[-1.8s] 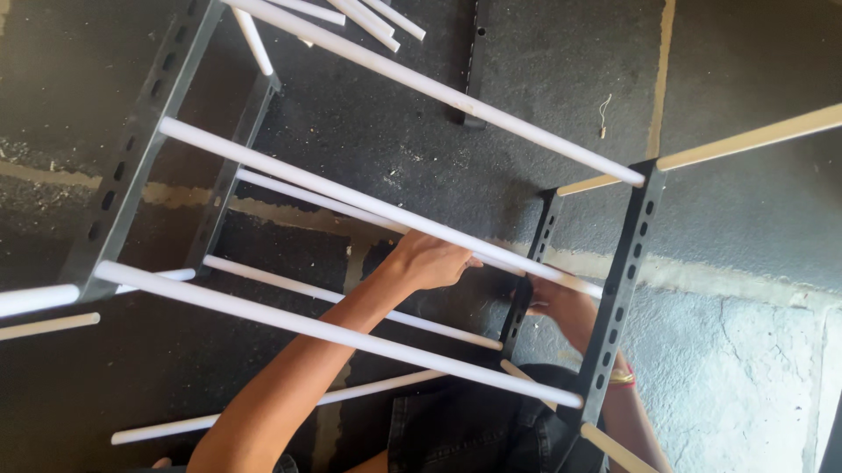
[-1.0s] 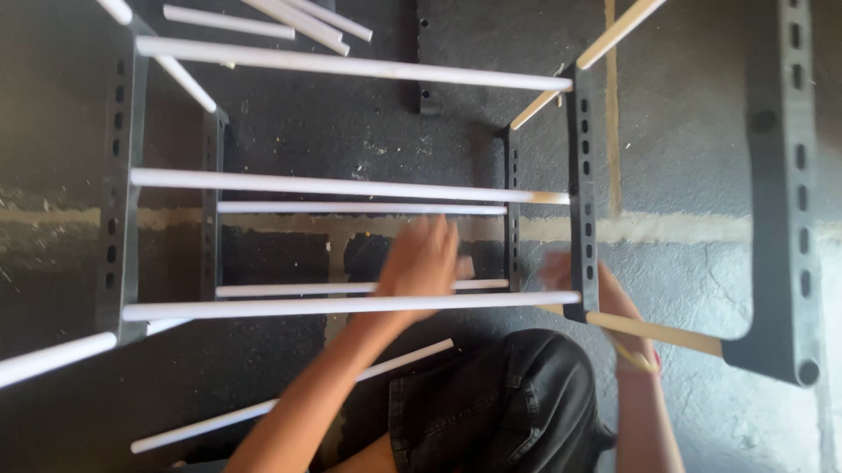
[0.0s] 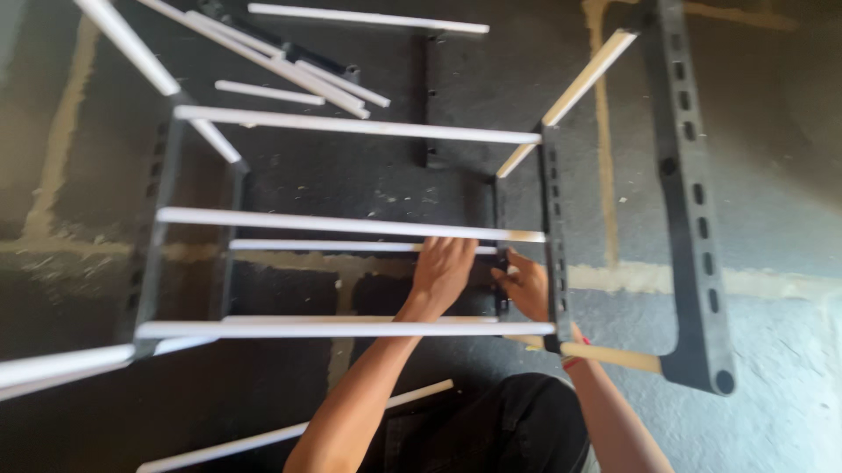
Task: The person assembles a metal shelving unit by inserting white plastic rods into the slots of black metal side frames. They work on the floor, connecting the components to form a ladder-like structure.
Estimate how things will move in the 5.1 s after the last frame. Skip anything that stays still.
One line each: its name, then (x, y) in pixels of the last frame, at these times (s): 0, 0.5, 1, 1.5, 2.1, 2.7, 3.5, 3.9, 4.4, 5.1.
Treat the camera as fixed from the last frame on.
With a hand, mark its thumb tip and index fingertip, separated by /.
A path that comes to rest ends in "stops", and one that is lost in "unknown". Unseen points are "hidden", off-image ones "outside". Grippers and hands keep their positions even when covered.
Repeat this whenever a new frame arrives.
black and white rod shelving rack: (358, 234) (365, 218) (374, 233) (370, 231) (369, 234) (366, 228) (357, 231) (359, 230) stops
left hand: (470, 255)/(472, 246) (392, 365)/(388, 356) (523, 248)/(525, 233) (504, 249)/(515, 236) (505, 246)/(510, 238) (512, 249)/(498, 245) (507, 238)/(499, 238) (507, 240)/(502, 237) stops
right hand: (498, 275)/(508, 256) (586, 288)/(579, 275) (558, 245)/(556, 232) (557, 233)/(547, 237) (546, 230)/(554, 222) (552, 235)/(561, 226) (558, 238)/(556, 225) stops

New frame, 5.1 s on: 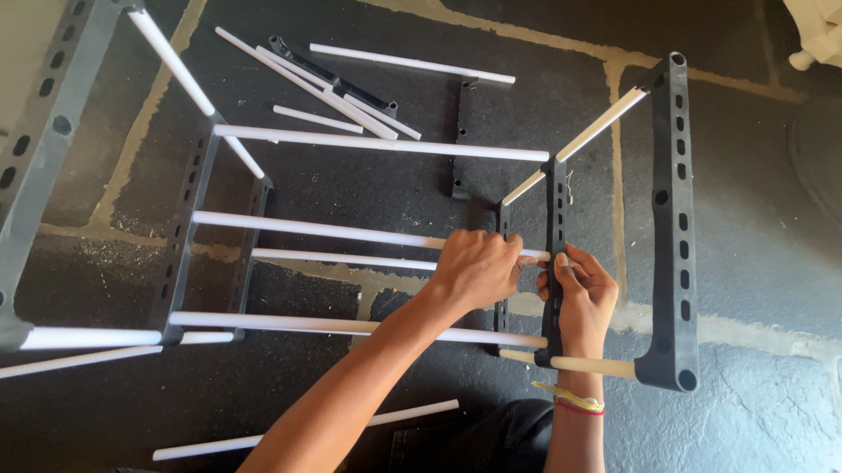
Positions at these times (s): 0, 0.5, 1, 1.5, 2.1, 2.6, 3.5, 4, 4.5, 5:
black and white rod shelving rack: (372, 242) (370, 246) (369, 243) (369, 244) (359, 244) (360, 234) (372, 229) (359, 249) (327, 247) (395, 256)
left hand: (515, 262)/(505, 258) (534, 251)/(506, 258) (511, 256)/(503, 254) (508, 258)/(501, 257) (518, 202)/(513, 168) (514, 164)/(517, 161) (508, 152)/(512, 140) (209, 136)/(193, 150) (45, 416)/(91, 345) (220, 174)/(259, 208)
right hand: (561, 259)/(558, 246) (560, 259)/(558, 246) (562, 257)/(559, 245) (556, 257)/(552, 246) (566, 216)/(561, 207) (540, 173)/(537, 154) (555, 174)/(544, 159) (548, 180)/(537, 167) (607, 236)/(630, 224) (601, 210)/(572, 200)

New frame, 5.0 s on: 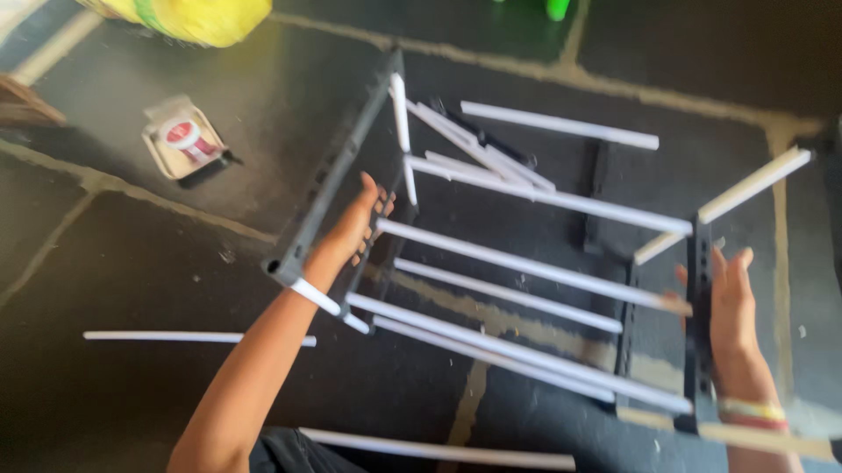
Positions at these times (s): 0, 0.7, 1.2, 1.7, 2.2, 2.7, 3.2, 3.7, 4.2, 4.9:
black and white rod shelving rack: (526, 269) (503, 245) (492, 244) (498, 250) (510, 258) (526, 247) (526, 247) (526, 247) (526, 247) (544, 256)
long white plastic rod: (197, 338) (197, 338) (197, 338) (197, 338) (197, 338) (197, 338) (197, 338) (171, 329) (346, 362) (576, 347)
left hand: (385, 182)/(405, 215) (311, 217)/(352, 229) (388, 226)/(369, 199) (417, 236)/(406, 203) (397, 186)/(394, 186) (365, 193)/(369, 204) (344, 234)/(341, 241) (232, 341)/(227, 336) (364, 463)/(361, 433) (315, 278)/(265, 212)
right hand: (746, 257)/(705, 247) (723, 311)/(668, 286) (603, 290)/(630, 281) (590, 290)/(621, 265) (664, 268)/(656, 250) (694, 287)/(675, 284) (647, 338)/(645, 327) (570, 472)/(576, 458) (528, 460)/(501, 414) (546, 371)/(512, 303)

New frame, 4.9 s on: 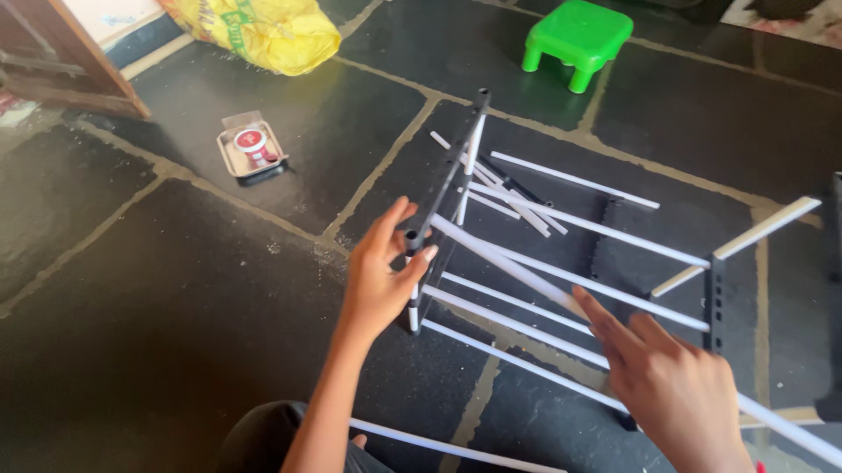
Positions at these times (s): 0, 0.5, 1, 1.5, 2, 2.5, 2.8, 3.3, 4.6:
black and white rod shelving rack: (579, 282) (573, 278) (575, 280) (538, 268) (544, 265) (563, 264) (563, 264) (566, 263) (576, 265)
long white plastic rod: (618, 335) (604, 327) (625, 289) (576, 283) (599, 275) (579, 281) stops
left hand: (429, 246)/(405, 192) (437, 241)/(424, 192) (428, 247)/(420, 199) (407, 243)/(395, 206) outside (824, 368)/outside (832, 373)/outside (825, 377)/outside (822, 377)/(833, 373)
right hand: (601, 337)/(579, 281) (632, 350)/(599, 310) (640, 308)/(600, 263) (607, 301)/(561, 258) (838, 380)/outside outside outside (835, 381)/outside (839, 394)/outside

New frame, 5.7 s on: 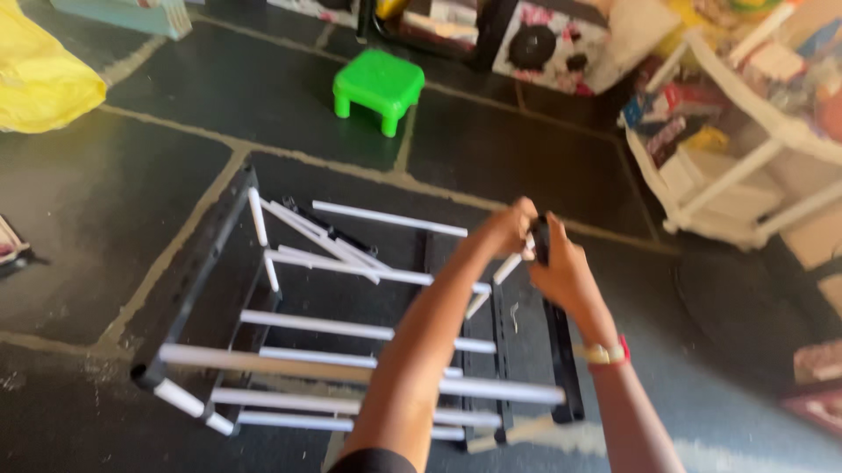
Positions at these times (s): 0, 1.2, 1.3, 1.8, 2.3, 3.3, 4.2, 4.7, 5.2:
black and white rod shelving rack: (368, 335) (371, 333) (366, 328) (365, 331) (399, 354) (385, 340) (384, 331) (380, 329) (390, 324)
long white plastic rod: outside outside outside outside outside (510, 335) (433, 283) (410, 269) (403, 263)
left hand: (528, 248)/(537, 226) (536, 239)/(541, 229) (548, 211)/(547, 216) (591, 216)/(551, 206) (592, 269)/(575, 258) (225, 280)/(218, 230) (220, 294)/(223, 226) (237, 265)/(232, 211) (553, 293)/(552, 292)
right hand: (530, 259)/(548, 206) (534, 273)/(551, 221) (535, 271)/(551, 221) (676, 302)/(666, 292) (539, 361)/(568, 321) (522, 383)/(491, 326) (388, 284)/(352, 256) (427, 276)/(431, 238) (571, 325)/(573, 289)

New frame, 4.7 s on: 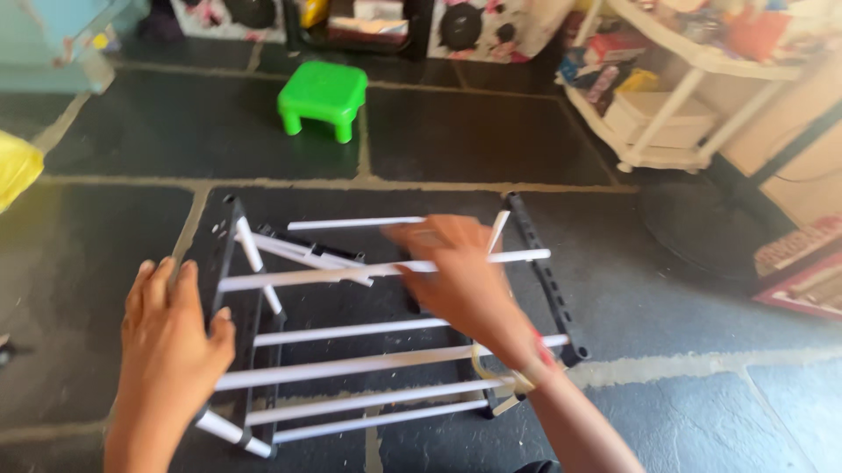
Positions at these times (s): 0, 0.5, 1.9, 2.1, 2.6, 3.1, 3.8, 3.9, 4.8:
black and white rod shelving rack: (375, 331) (384, 323) (394, 347) (383, 348) (390, 348) (360, 321) (364, 341) (360, 340) (374, 343)
long white plastic rod: (388, 269) (398, 263) (408, 296) (399, 286) (423, 266) (459, 238) (369, 214) (368, 228) (368, 224)
left hand: (224, 309)/(206, 261) (521, 257)/(520, 256) (224, 309)/(229, 261) (228, 306)/(230, 259) (242, 303)/(240, 257) (206, 280)/(183, 239) (209, 268)/(188, 215) (207, 267)/(189, 214) (314, 240)/(292, 191)
right hand: (404, 272)/(399, 237) (544, 281)/(538, 248) (272, 328)/(253, 287) (271, 309)/(224, 292) (285, 290)/(237, 277) (344, 222)/(328, 201) (267, 237)/(225, 216) (264, 242)/(229, 219) (394, 222)/(392, 178)

